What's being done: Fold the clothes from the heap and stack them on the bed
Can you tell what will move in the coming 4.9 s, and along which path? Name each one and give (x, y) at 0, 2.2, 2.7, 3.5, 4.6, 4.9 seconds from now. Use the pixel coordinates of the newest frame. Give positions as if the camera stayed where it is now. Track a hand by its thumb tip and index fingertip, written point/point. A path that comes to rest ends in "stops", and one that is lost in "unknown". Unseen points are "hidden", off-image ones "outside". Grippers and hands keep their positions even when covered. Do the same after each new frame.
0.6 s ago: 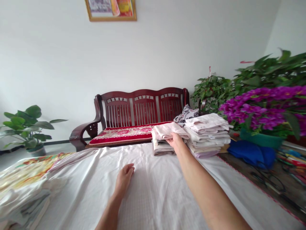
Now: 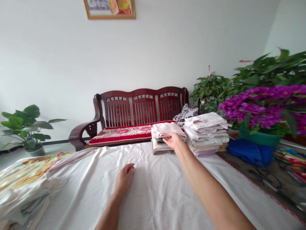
cream and blue long-sleeved child's top: (26, 203) hidden hidden (128, 201) (124, 199) (121, 191)
right hand: (167, 133)/(166, 130) (158, 170)/(154, 165) (159, 170)/(155, 166) (162, 169)/(157, 162) (147, 171)/(148, 172) (149, 171)/(148, 163)

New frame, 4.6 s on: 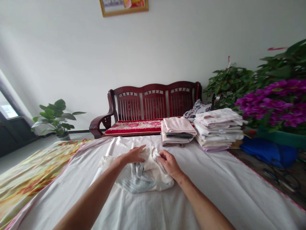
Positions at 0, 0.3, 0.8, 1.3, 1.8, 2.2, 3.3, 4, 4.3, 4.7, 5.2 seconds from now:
cream and blue long-sleeved child's top: (140, 172) (137, 165) (134, 152) (134, 158) (134, 168) (136, 168) (135, 169) stops
left hand: (142, 161)/(146, 149) (139, 141)/(139, 143) (122, 129)/(119, 128) (90, 128)/(92, 125) (116, 149)/(117, 145) (128, 179)/(129, 166) (126, 178)/(129, 167) (127, 179)/(129, 167) (122, 172)/(124, 163) (121, 153)/(121, 152) (117, 145)/(118, 144)
right hand: (157, 158)/(157, 158) (159, 157)/(157, 152) (164, 147)/(163, 146) (176, 115)/(177, 115) (156, 145)/(153, 141) (148, 177)/(145, 165) (179, 148)/(179, 145) (150, 154)/(142, 153) (156, 156)/(150, 150) stops

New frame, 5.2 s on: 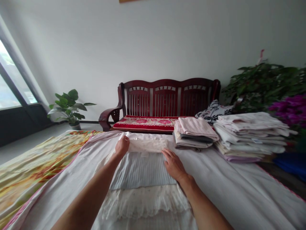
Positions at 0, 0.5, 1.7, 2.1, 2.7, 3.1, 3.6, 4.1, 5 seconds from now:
cream and blue long-sleeved child's top: (144, 171) (145, 171) (143, 172) (144, 172) (148, 172) (145, 173) (146, 172) (145, 173) (146, 147)
left hand: (127, 141)/(128, 140) (135, 152)/(136, 146) (96, 189)/(100, 187) (112, 140)/(112, 141) (156, 135)/(157, 136) (142, 147)/(142, 143) (134, 158)/(136, 149) (99, 194)/(115, 186) (125, 138)/(124, 136)
right hand: (167, 161)/(160, 151) (163, 161)/(159, 154) (167, 160)/(162, 155) (167, 160)/(162, 154) (168, 160)/(163, 155) (166, 157)/(162, 149) (170, 156)/(167, 150) (181, 179)/(169, 179) (169, 139)/(167, 136)

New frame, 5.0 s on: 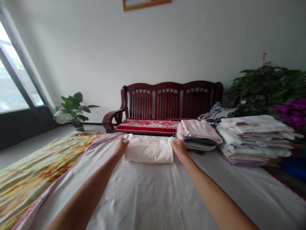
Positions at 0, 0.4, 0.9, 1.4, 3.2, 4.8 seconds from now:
cream and blue long-sleeved child's top: (149, 149) (147, 153) (149, 153) (148, 154) (148, 154) (162, 153)
left hand: (129, 140)/(128, 138) (130, 153)/(128, 148) (128, 160)/(125, 161) (118, 163)/(119, 162) unknown
right hand: (172, 142)/(170, 139) (163, 160)/(162, 151) (170, 157)/(170, 151) (172, 157)/(170, 151) (165, 160)/(163, 153) (171, 158)/(167, 150)

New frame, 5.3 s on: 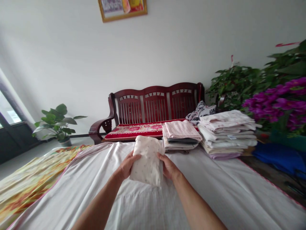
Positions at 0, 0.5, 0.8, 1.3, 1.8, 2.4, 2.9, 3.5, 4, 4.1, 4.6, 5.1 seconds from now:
cream and blue long-sleeved child's top: (147, 161) (154, 141) (176, 118) (178, 126) (174, 127) (177, 126) stops
left hand: (141, 155)/(142, 151) (130, 164)/(130, 163) (133, 170)/(133, 168) (133, 173)/(134, 171) (132, 173)/(134, 171) (126, 176)/(130, 168) (106, 181)/(104, 172) (102, 183)/(104, 174) stops
right hand: (157, 153)/(152, 150) (160, 137)/(160, 134) (178, 119)/(178, 118) (181, 128)/(184, 125) (171, 128)/(172, 121) (166, 144)/(164, 135) (164, 178)/(161, 170) (165, 179)/(161, 171) (166, 179)/(161, 171) (166, 179)/(161, 171) (166, 179)/(160, 171) (165, 175)/(160, 173)

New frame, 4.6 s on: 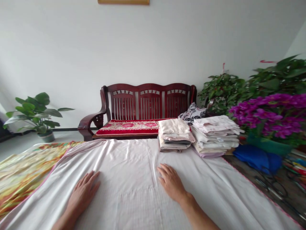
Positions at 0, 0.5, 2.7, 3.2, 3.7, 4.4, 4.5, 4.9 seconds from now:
pink striped garment: (178, 137) (178, 137) (178, 137) (178, 137) (178, 137) (172, 128) (167, 136) (150, 186)
cream and blue long-sleeved child's top: (174, 127) (174, 127) hidden hidden hidden (34, 181) stops
right hand: (162, 176)/(156, 169) (162, 173)/(157, 170) (160, 162)/(158, 161) (162, 166)/(160, 164) (172, 144)/(170, 143) (181, 125)/(178, 127) (180, 127)/(176, 129) (163, 171)/(162, 172)

